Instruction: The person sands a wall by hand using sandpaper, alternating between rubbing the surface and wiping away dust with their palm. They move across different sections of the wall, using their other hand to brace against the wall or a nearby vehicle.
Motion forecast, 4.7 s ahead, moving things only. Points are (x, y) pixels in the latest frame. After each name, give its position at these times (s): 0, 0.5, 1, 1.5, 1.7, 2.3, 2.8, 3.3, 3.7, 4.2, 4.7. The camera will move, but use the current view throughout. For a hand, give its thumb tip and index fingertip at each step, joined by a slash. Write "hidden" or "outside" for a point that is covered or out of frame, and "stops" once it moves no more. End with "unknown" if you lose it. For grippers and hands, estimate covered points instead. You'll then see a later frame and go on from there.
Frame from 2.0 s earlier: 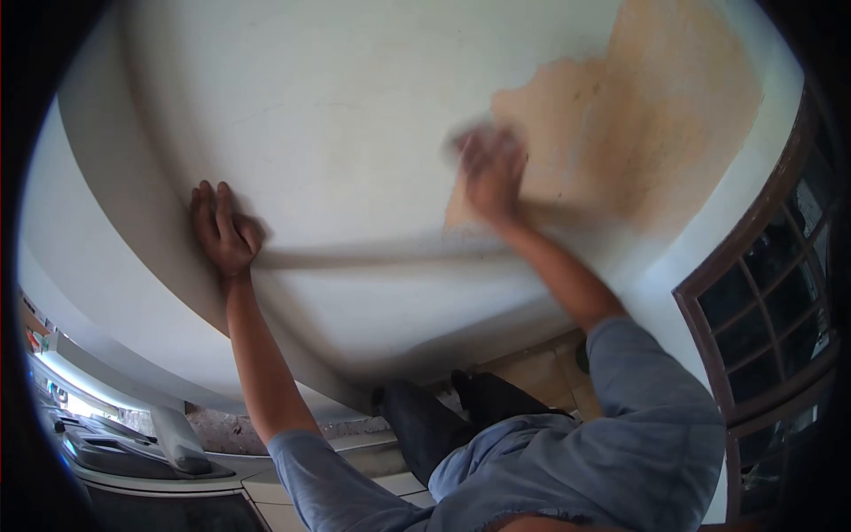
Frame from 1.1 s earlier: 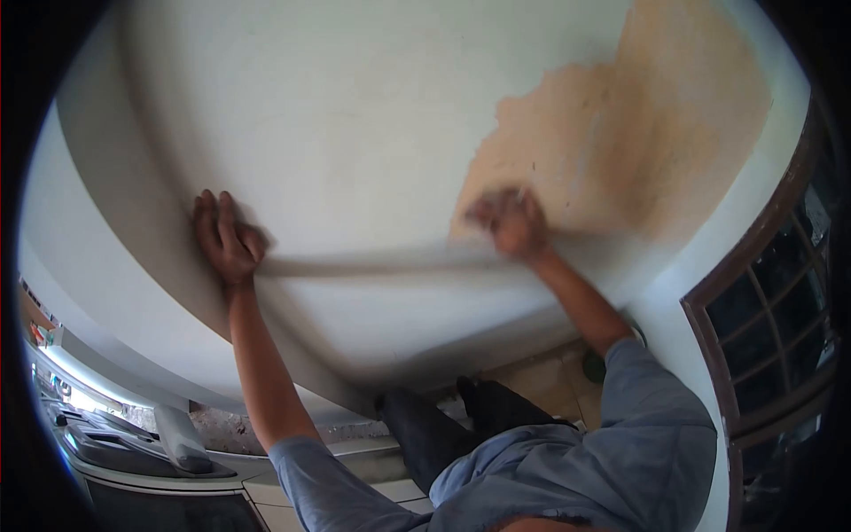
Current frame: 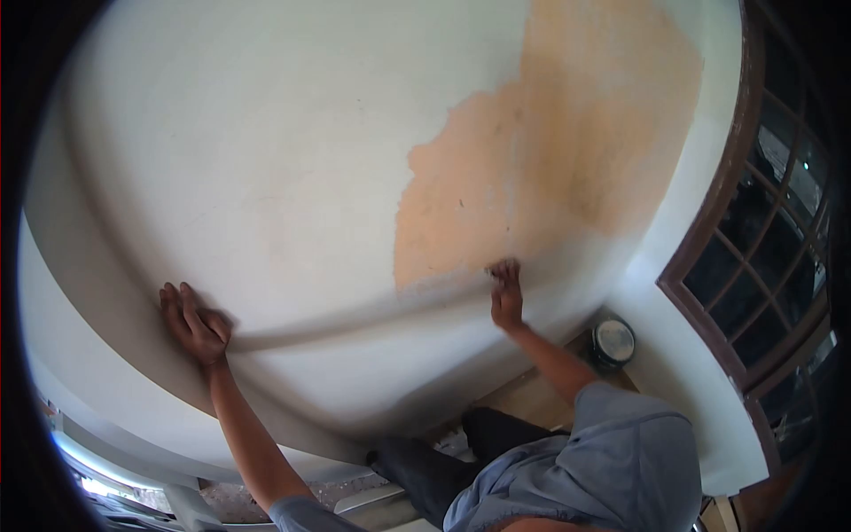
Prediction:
folded piece of sandpaper: (501, 269) (510, 229) (551, 34) (532, 37) (532, 36) (511, 29) (492, 23) (486, 249) (478, 169) (453, 9) (404, 225)
right hand: (496, 276)/(494, 259) (501, 227)/(501, 209) (535, 61)/(541, 40) (516, 68)/(522, 43) (512, 66)/(516, 42) outside (475, 53)/(479, 29) (473, 255)/(474, 235) outside (426, 48)/(441, 21) (399, 253)/(397, 233)

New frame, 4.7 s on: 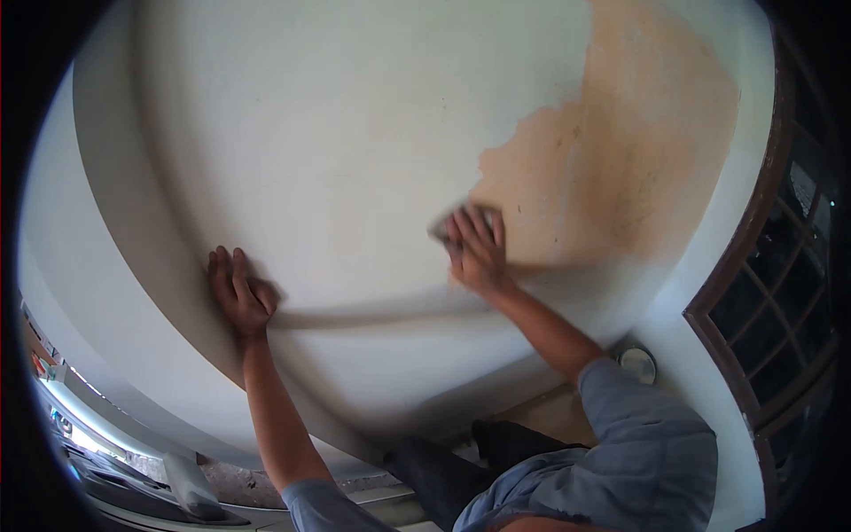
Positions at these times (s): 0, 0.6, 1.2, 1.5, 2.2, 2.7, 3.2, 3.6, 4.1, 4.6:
folded piece of sandpaper: (461, 223) (447, 284) (422, 303) (347, 82) (299, 141) (380, 343) (615, 89) (617, 90) (619, 96) (616, 98)
left hand: (239, 280)/(230, 247) (246, 281)/(237, 249) (246, 284)/(235, 252) (247, 281)/(238, 249) (247, 283)/(238, 251) (247, 283)/(235, 251) (290, 250)/(246, 244) (513, 246)/(525, 212) (530, 63)/(526, 14) (575, 88)/(576, 47)
right hand: (454, 250)/(455, 230) (429, 294)/(429, 278) (407, 303)/(407, 284) (327, 125)/(338, 83) (290, 187)/(286, 152) (390, 347)/(373, 336) (598, 103)/(605, 84) (601, 104)/(605, 87) (607, 110)/(611, 95) (608, 112)/(609, 98)

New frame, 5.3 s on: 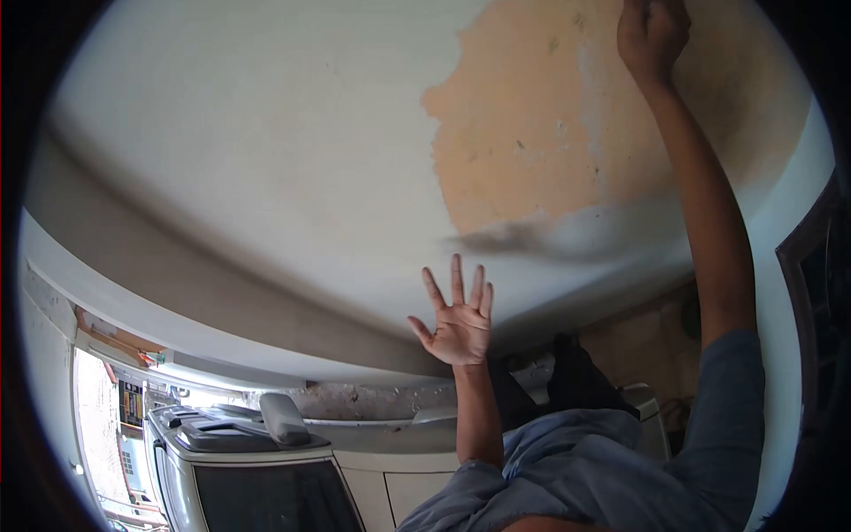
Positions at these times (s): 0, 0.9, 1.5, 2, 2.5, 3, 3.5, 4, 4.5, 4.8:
folded piece of sandpaper: hidden hidden hidden outside outside (440, 87) (531, 114) (560, 52) hidden (529, 29)
left hand: (403, 317)/(417, 269) (378, 268)/(348, 252) (407, 236)/(360, 231) (381, 196)/(335, 186) (306, 272)/(278, 257) (304, 276)/(277, 259) stops
right hand: outside outside outside outside outside (454, 76)/(417, 70) (515, 126)/(509, 80) (541, 55)/(543, 12) unknown

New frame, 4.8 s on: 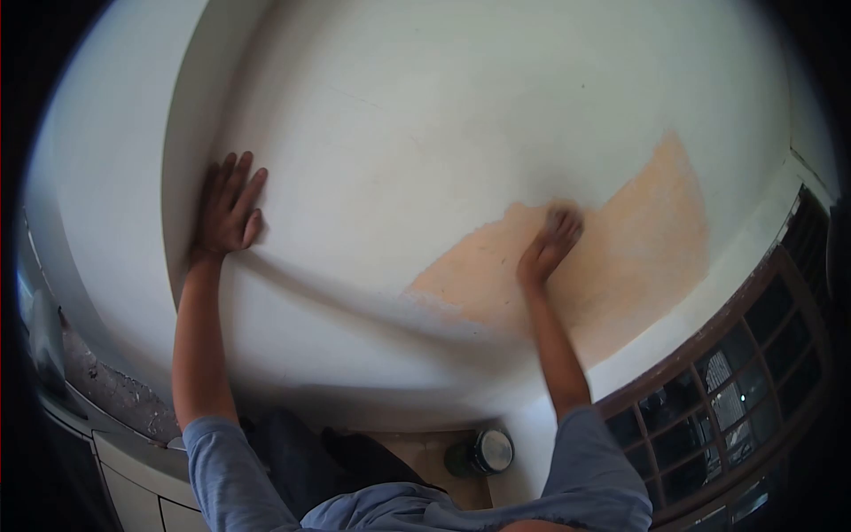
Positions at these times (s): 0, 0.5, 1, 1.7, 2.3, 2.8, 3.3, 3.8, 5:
folded piece of sandpaper: (564, 219) (513, 298) (594, 205) (519, 249) (615, 155) (642, 144) (619, 172) (484, 298) hidden
left hand: (254, 209)/(263, 171) (252, 208)/(259, 171) (253, 208)/(259, 172) (275, 189)/(280, 146) (266, 165)/(281, 126) unknown
right hand: (546, 229)/(564, 210) (499, 292)/(517, 278) (570, 212)/(588, 199) (496, 251)/(508, 233) (588, 165)/(606, 151) (621, 152)/(635, 142) (601, 178)/(615, 165) (468, 291)/(482, 275) (587, 114)/(606, 107)

